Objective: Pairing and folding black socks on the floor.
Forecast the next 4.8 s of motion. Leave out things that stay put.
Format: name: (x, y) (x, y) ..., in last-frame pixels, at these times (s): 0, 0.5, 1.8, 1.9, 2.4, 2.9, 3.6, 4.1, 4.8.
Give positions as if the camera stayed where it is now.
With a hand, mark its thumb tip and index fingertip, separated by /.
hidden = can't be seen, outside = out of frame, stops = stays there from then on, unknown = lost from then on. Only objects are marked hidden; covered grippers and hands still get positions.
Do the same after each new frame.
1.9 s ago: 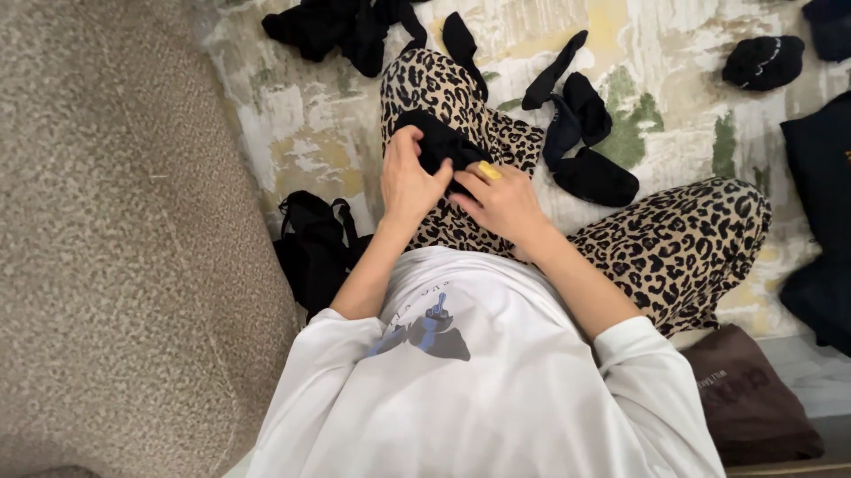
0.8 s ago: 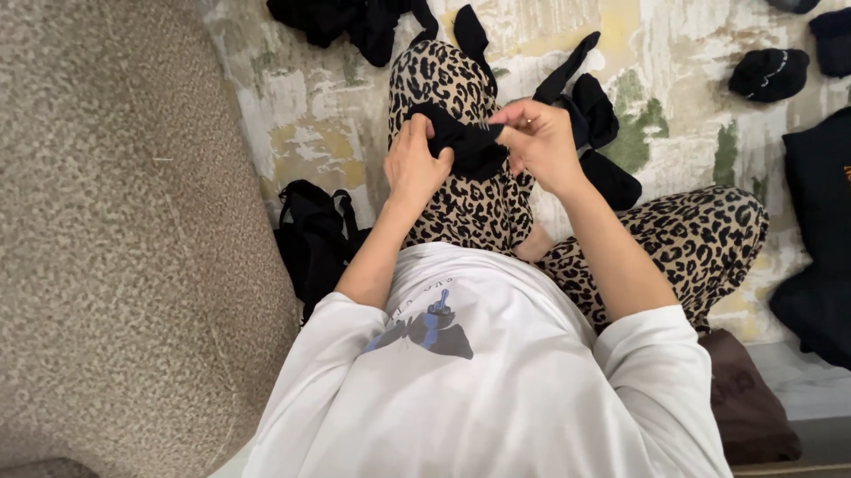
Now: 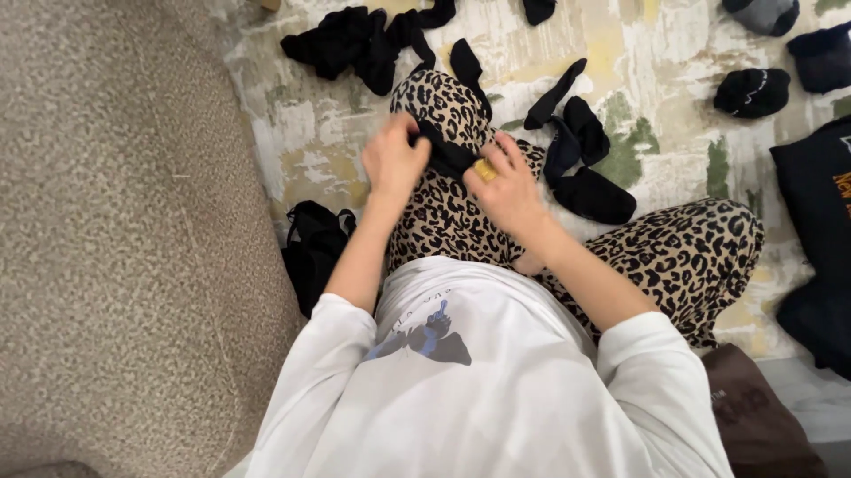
pair of black socks: (447, 151) (439, 163) (721, 27) stops
black ankle sock: (378, 69) (378, 69) (373, 62) (370, 62) (471, 104) (549, 152) (532, 229) (468, 265) (459, 183)
left hand: (416, 141)/(409, 129) (431, 183)/(429, 154) (387, 77)/(369, 67) (378, 67)/(366, 61) (452, 102)/(473, 100) (504, 157)/(468, 117) (495, 238)/(497, 235) (386, 320)/(483, 294) (416, 183)/(424, 182)
right hand: (479, 182)/(475, 173) (455, 220)/(439, 207) (688, 127)/(709, 121) (656, 150)/(672, 142) (503, 133)/(532, 79) (560, 167)/(551, 157) (564, 208)/(579, 188) (473, 216)/(466, 218) (488, 175)/(494, 175)

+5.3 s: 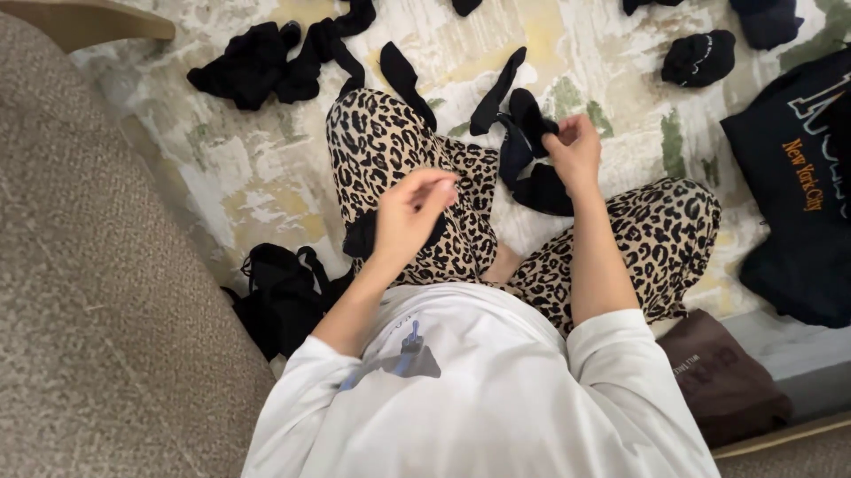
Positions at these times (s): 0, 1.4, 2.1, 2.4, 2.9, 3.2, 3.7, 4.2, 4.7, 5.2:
black ankle sock: (370, 234) (370, 234) (370, 234) (370, 234) (370, 234) (370, 234) (370, 234) (370, 234) (393, 231) (485, 274)
black ankle sock: (532, 121) (493, 273) (521, 285) (530, 244) (534, 237) (506, 228) (457, 231) (508, 265) (524, 272) (501, 298)
left hand: (446, 186)/(454, 178) (500, 236)/(519, 232) (495, 273)/(526, 278) (473, 235)/(540, 213) (469, 229)/(463, 205) (465, 231)/(466, 218) (442, 238)/(431, 234) (543, 339)/(535, 328) (354, 234)/(349, 232) (508, 258)/(492, 254)
right hand: (549, 140)/(561, 134) (499, 280)/(500, 257) (530, 191)/(534, 181) (581, 183)/(544, 191) (569, 202)/(560, 203) (565, 192)/(555, 193) (510, 223)/(506, 217) (566, 231)/(491, 218) (607, 233)/(513, 203) (535, 225)/(479, 254)

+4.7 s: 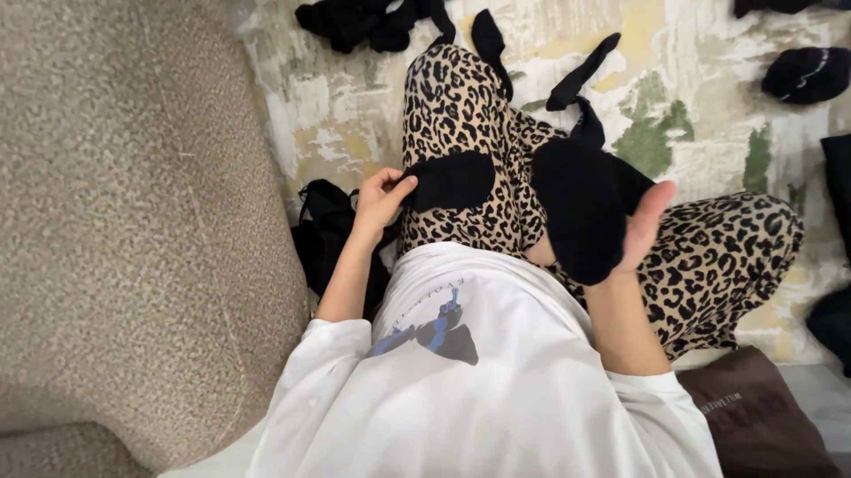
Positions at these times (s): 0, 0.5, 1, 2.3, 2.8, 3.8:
black ankle sock: (449, 181) (538, 214) (606, 147) (472, 140) (460, 135) (464, 154)
black ankle sock: (582, 210) (534, 231) (584, 155) (474, 144) (464, 140) (466, 161)
left hand: (412, 178)/(407, 176) (568, 198)/(551, 194) (575, 282)/(569, 267) (441, 105)/(445, 121) (431, 94)/(430, 110) (449, 116)/(435, 101)
right hand: (676, 186)/(581, 152) (596, 187)/(536, 200) (584, 155)/(575, 167) (508, 184)/(510, 170) (510, 190)/(508, 185) (500, 207)/(477, 189)

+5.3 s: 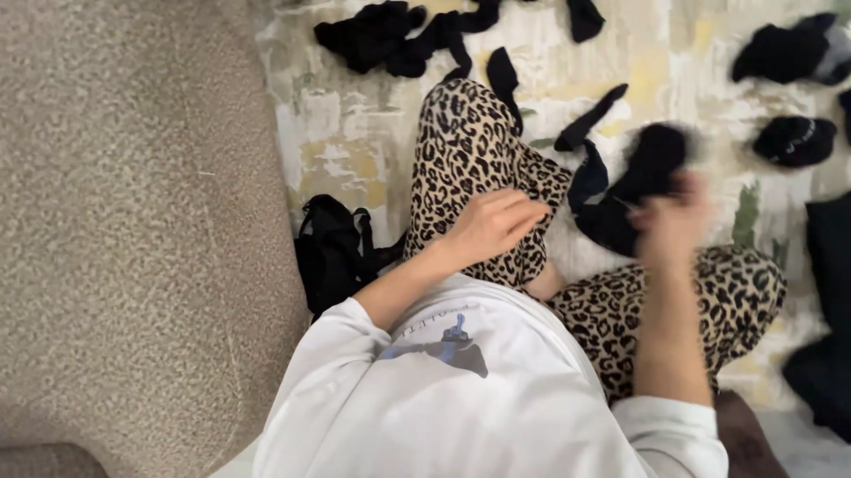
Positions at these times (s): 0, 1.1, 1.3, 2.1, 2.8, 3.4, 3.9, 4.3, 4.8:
black ankle sock: (654, 162) (843, 100) outside stops
black ankle sock: (650, 169) (842, 101) outside stops
bunch of loose black socks: (372, 37) (496, 35) outside (500, 22) stops
black ankle sock: (503, 77) (503, 77) (503, 77) (570, 105) (545, 192) (531, 199) (548, 211) (591, 267) (498, 183)
left hand: (537, 220)/(542, 211) (499, 65)/(484, 35) (518, 40)/outside (561, 80)/(552, 84) (538, 194)/(529, 190) (518, 174)/(508, 173) (501, 176)/(509, 177) (519, 255)/(564, 247) (448, 158)/(501, 165)
right hand: (650, 204)/(676, 173) (577, 201)/(589, 171) (574, 201)/(587, 172) (577, 143)/(602, 120) (556, 196)/(554, 196) (527, 204)/(535, 216) (596, 220)/(601, 230) (492, 199)/(495, 198) (539, 171)/(543, 173)

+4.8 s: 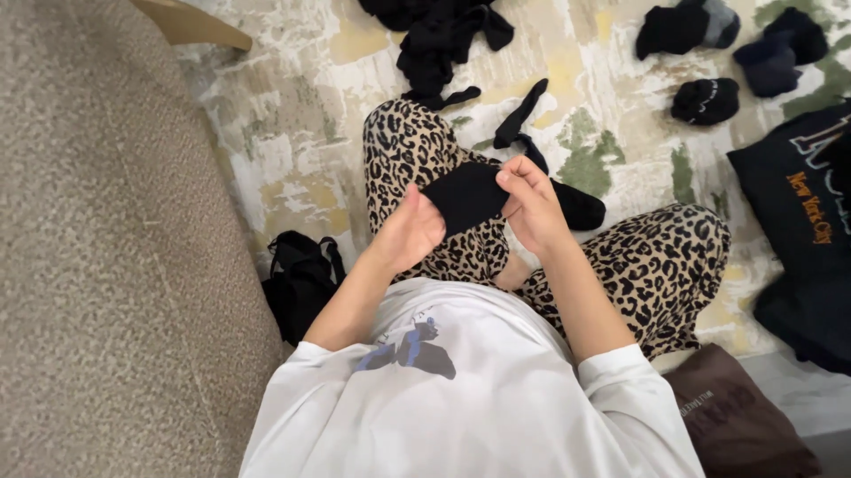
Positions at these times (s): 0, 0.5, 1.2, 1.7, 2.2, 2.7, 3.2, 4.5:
black ankle sock: (465, 197) (431, 178) (421, 189) stops
black ankle sock: hidden hidden (444, 25) (498, 84) (517, 227) (522, 226) (511, 209) (529, 184)
left hand: (411, 182)/(465, 178) (384, 191)/(396, 191) (387, 152)/(395, 150) (481, 142)/(470, 112) (519, 222)/(510, 216) (504, 205)/(504, 210) (498, 193)/(511, 187) (549, 269)/(543, 249)
right hand: (503, 176)/(508, 178) (479, 137)/(483, 136) (447, 47)/(438, 48) (532, 137)/(507, 112) (520, 207)/(521, 174) (551, 222)/(544, 211) (594, 216)/(514, 209) (570, 203)/(525, 204)

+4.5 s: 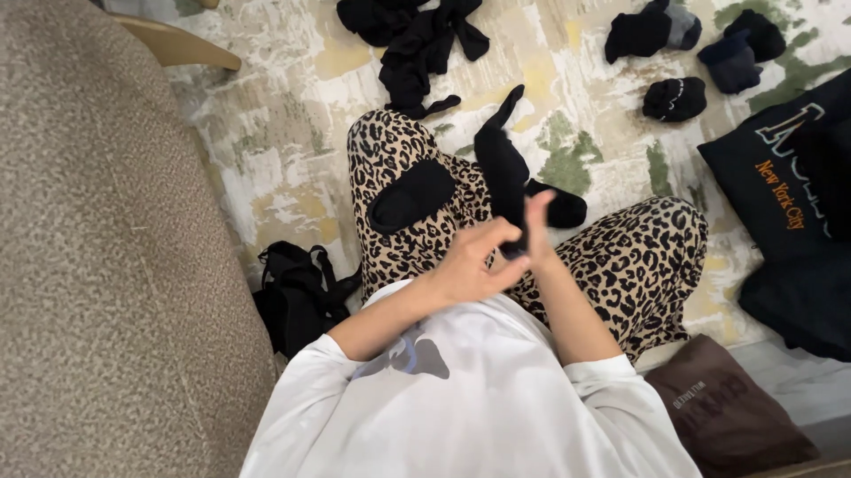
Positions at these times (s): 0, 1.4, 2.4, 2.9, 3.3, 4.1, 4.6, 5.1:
black ankle sock: (411, 197) (512, 184) (462, 217) (394, 190) (393, 190) (403, 188) (405, 196) (409, 192)
black ankle sock: (505, 183) (520, 198) (465, 221) (398, 194) (396, 193) (403, 192) (405, 200) (410, 196)
left hand: (525, 261)/(517, 242) (514, 234)/(506, 224) (459, 189)/(444, 192) (359, 160)/(351, 176) (379, 187)/(366, 184) (389, 184)/(378, 184) (387, 181)/(378, 177) (392, 187)/(385, 185)
right hand: (550, 201)/(507, 205) (585, 159)/(503, 146) (431, 250)/(431, 218) (467, 220)/(458, 204) (439, 218)/(423, 207) (432, 195)/(428, 187) (421, 218)/(422, 208) (422, 182)/(417, 171)

